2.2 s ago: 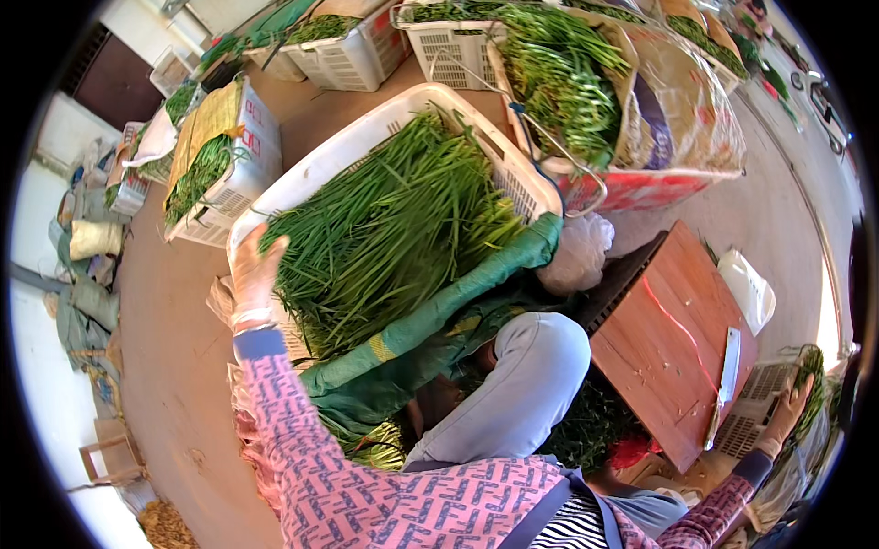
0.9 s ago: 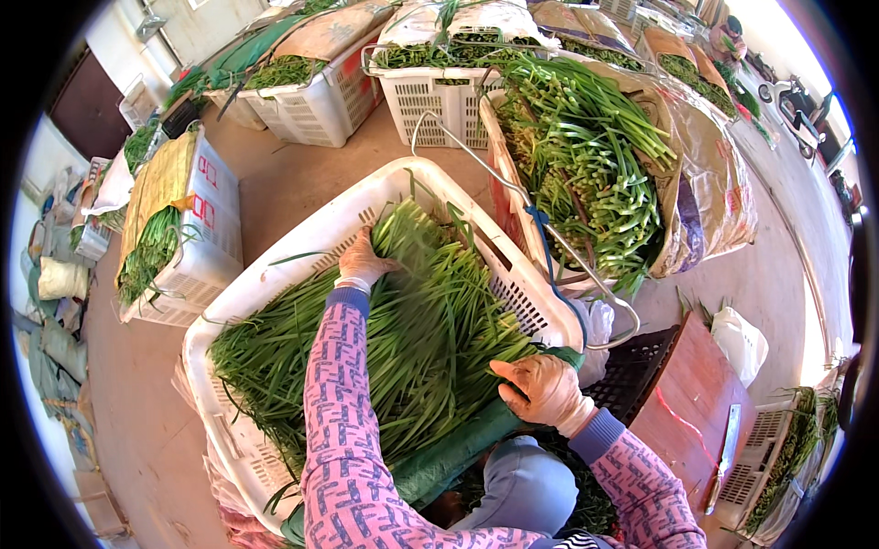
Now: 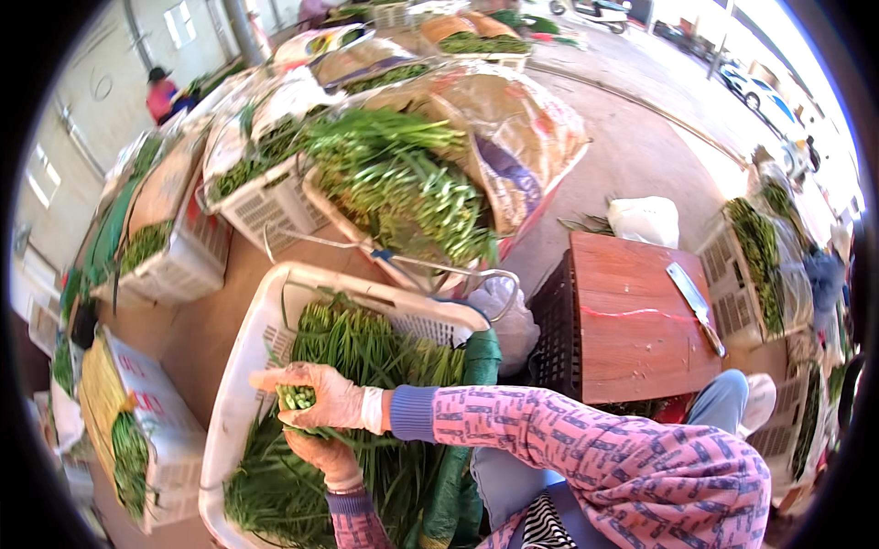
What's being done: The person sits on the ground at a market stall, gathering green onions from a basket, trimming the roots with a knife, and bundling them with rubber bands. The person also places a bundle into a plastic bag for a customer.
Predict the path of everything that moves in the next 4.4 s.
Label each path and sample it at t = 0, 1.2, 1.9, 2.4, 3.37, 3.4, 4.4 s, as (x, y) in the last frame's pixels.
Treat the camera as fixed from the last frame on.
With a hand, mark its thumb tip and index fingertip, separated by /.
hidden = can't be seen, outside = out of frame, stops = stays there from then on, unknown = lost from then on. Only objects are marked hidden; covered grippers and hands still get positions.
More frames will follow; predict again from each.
bunch of green onions: (305, 419) (729, 458) (662, 424) (687, 380) (616, 396) (618, 398) (604, 446)
left hand: (309, 419)/(293, 405) (687, 397)/(724, 376) (648, 394)/(672, 360) (691, 354)/(683, 336) (585, 382)/(584, 359) (583, 388)/(585, 365) (575, 479)/(577, 425)
right hand: (288, 428)/(262, 384) (711, 531)/(723, 531) (773, 437)/(752, 385) (702, 420)/(689, 365) (701, 450)/(712, 431) (696, 449)/(706, 432) (685, 438)/(689, 401)

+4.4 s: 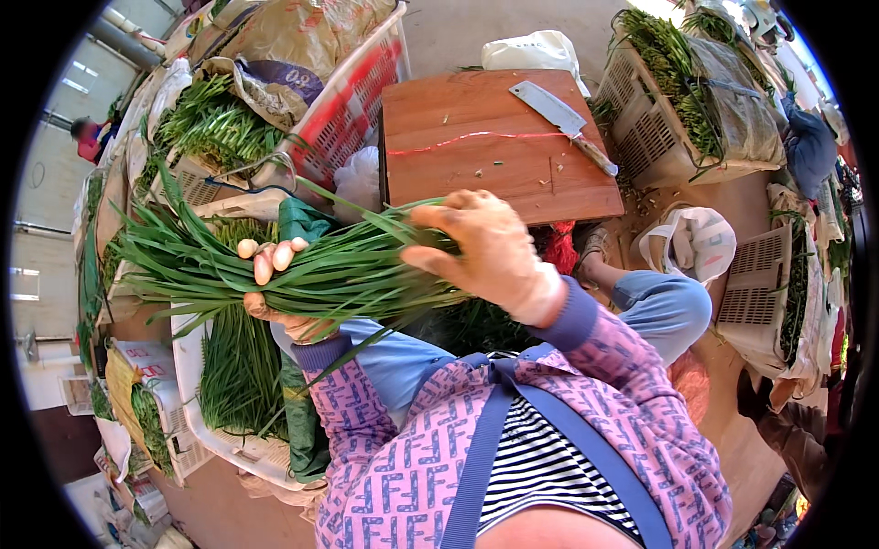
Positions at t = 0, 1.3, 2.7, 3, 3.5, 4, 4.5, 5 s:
bunch of green onions: (309, 272) (355, 255) (328, 272) (329, 268) (340, 255) (342, 253) (351, 251) (348, 240)
left hand: (254, 299)/(243, 252) (275, 252)/(289, 234) (269, 316)/(256, 270) (275, 293)/(267, 252) (276, 261)/(278, 228) (276, 258)/(286, 219) (287, 245)/(303, 205) (276, 236)/(289, 209)
right hand: (425, 257)/(430, 210) (481, 228)/(456, 224) (481, 246)/(469, 226) (480, 232)/(469, 213) (483, 234)/(473, 209) (487, 249)/(466, 233) (451, 232)/(442, 234) (543, 328)/(527, 295)

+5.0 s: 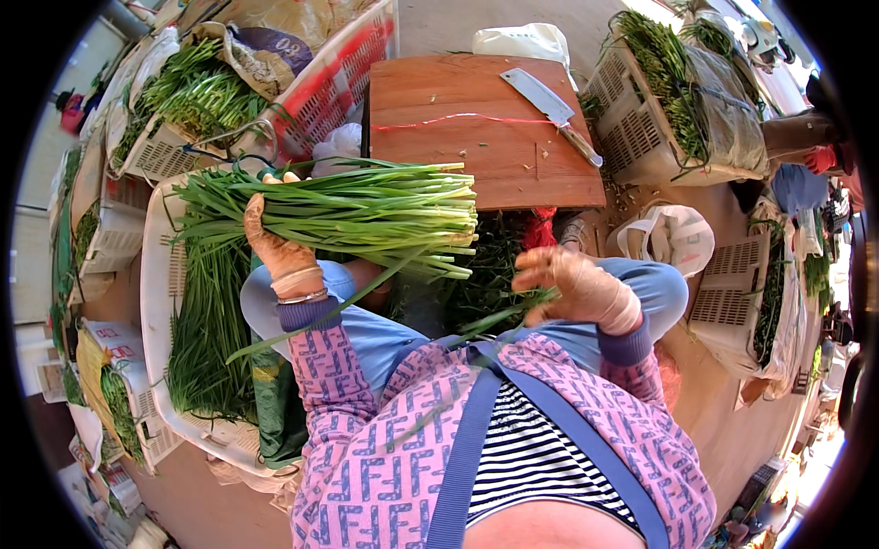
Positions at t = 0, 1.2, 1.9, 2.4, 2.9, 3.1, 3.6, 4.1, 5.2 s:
bunch of green onions: (327, 213) (340, 197) (325, 189) (285, 190) (395, 83) (545, 102) (549, 151) (441, 144) (569, 235)
left hand: (253, 205)/(268, 178) (269, 183)/(285, 169) (238, 197)/(257, 177) (204, 191)/(224, 166) (492, 175)/(465, 122) (544, 182)/(515, 116) (436, 167)/(429, 128) (428, 190)/(442, 155) (611, 208)/(619, 173)
right hand: (526, 310)/(511, 274) (462, 207)/(457, 182) (583, 198)/(588, 188) (496, 265)/(549, 161) (431, 247)/(495, 116) (448, 204)/(481, 141) (537, 182)/(515, 137) (442, 207)/(438, 155) (492, 219)/(512, 137)

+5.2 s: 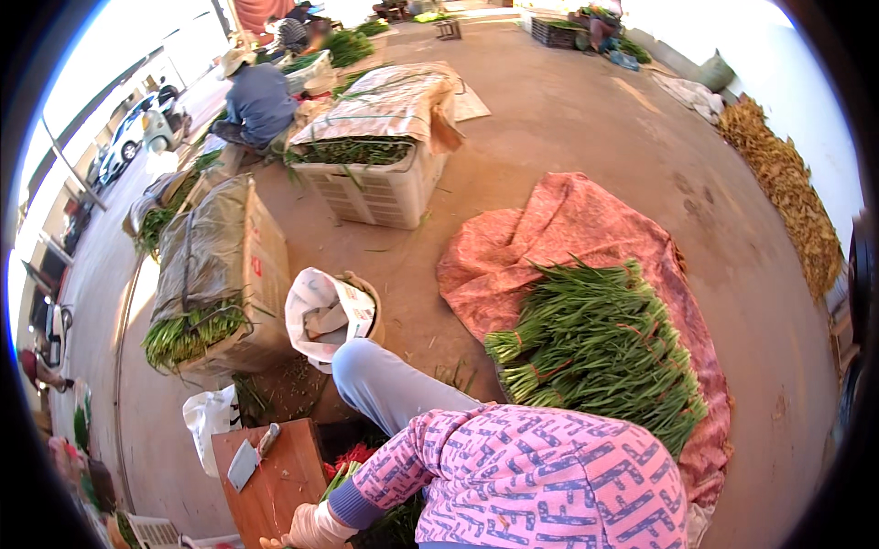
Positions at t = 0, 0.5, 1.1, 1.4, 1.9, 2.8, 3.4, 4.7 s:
bunch of green onions: (330, 501) outside outside outside outside outside outside outside
left hand: (291, 505)/(267, 486) outside outside outside outside outside outside outside
right hand: outside/(279, 540) outside (286, 529)/(266, 521) outside outside outside outside (363, 528)/(337, 536)

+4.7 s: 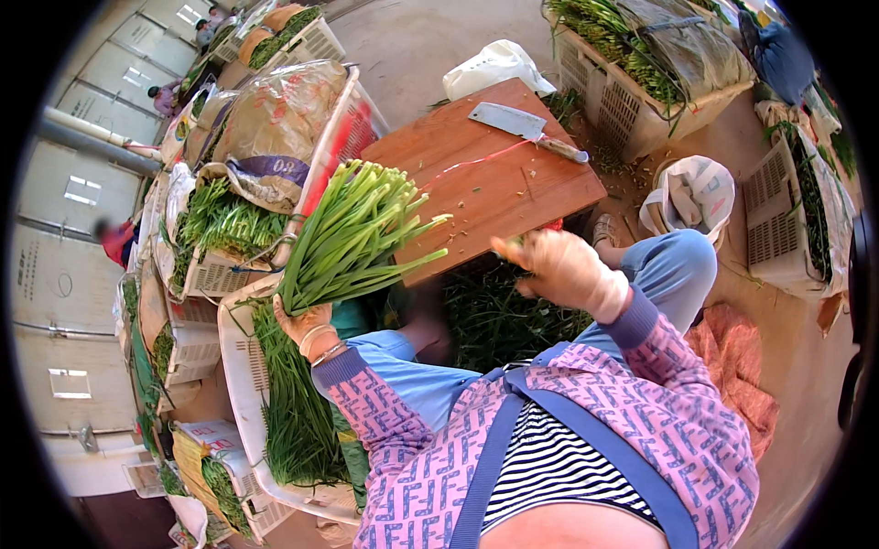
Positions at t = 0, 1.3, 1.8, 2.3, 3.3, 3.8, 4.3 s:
bunch of green onions: (343, 247) (328, 264) (315, 269) (319, 256) (335, 246) (342, 226) (341, 204)
left hand: (280, 294)/(286, 271) (260, 308)/(263, 290) (257, 313)/(264, 292) (276, 300)/(276, 280) (276, 297)/(283, 274) (319, 269)/(301, 253) (275, 267)/(283, 244)
right hand: (527, 289)/(505, 256) (496, 290)/(476, 292) (468, 232)/(449, 227) (431, 245)/(425, 237) (411, 208)/(400, 195) (414, 194)/(409, 212) (543, 269)/(537, 253)

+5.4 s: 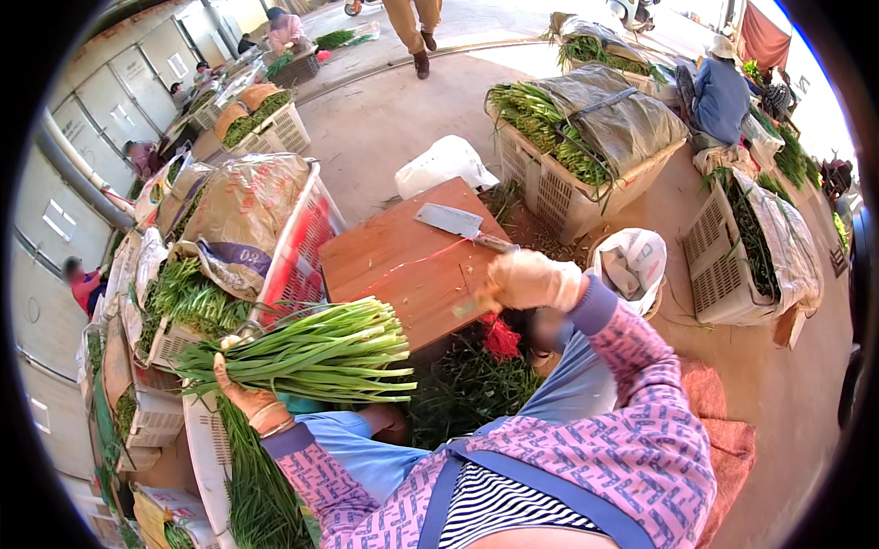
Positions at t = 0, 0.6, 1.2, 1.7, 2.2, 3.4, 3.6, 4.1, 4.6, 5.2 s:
bunch of green onions: (305, 354) (298, 329) (320, 354) (322, 327) (307, 324) (286, 397) (275, 407) (287, 414) (275, 428) (271, 440)
left hand: (220, 358)/(227, 342) (229, 327)/(238, 310) (241, 354)/(227, 351) (234, 344)/(224, 337) (213, 338)/(216, 327) (220, 426)/(211, 400) (224, 446)/(210, 424) (235, 451)/(224, 429) (223, 454)/(218, 446) (209, 458)/(212, 463)
right hand: (491, 306)/(481, 300) (507, 176)/(503, 183) (459, 190)/(457, 187) (473, 159)/(472, 148) (590, 256)/(592, 225) (473, 278)/(476, 241) (444, 303)/(430, 265) (399, 307)/(386, 296) (479, 367)/(465, 352) (422, 321)/(410, 333)

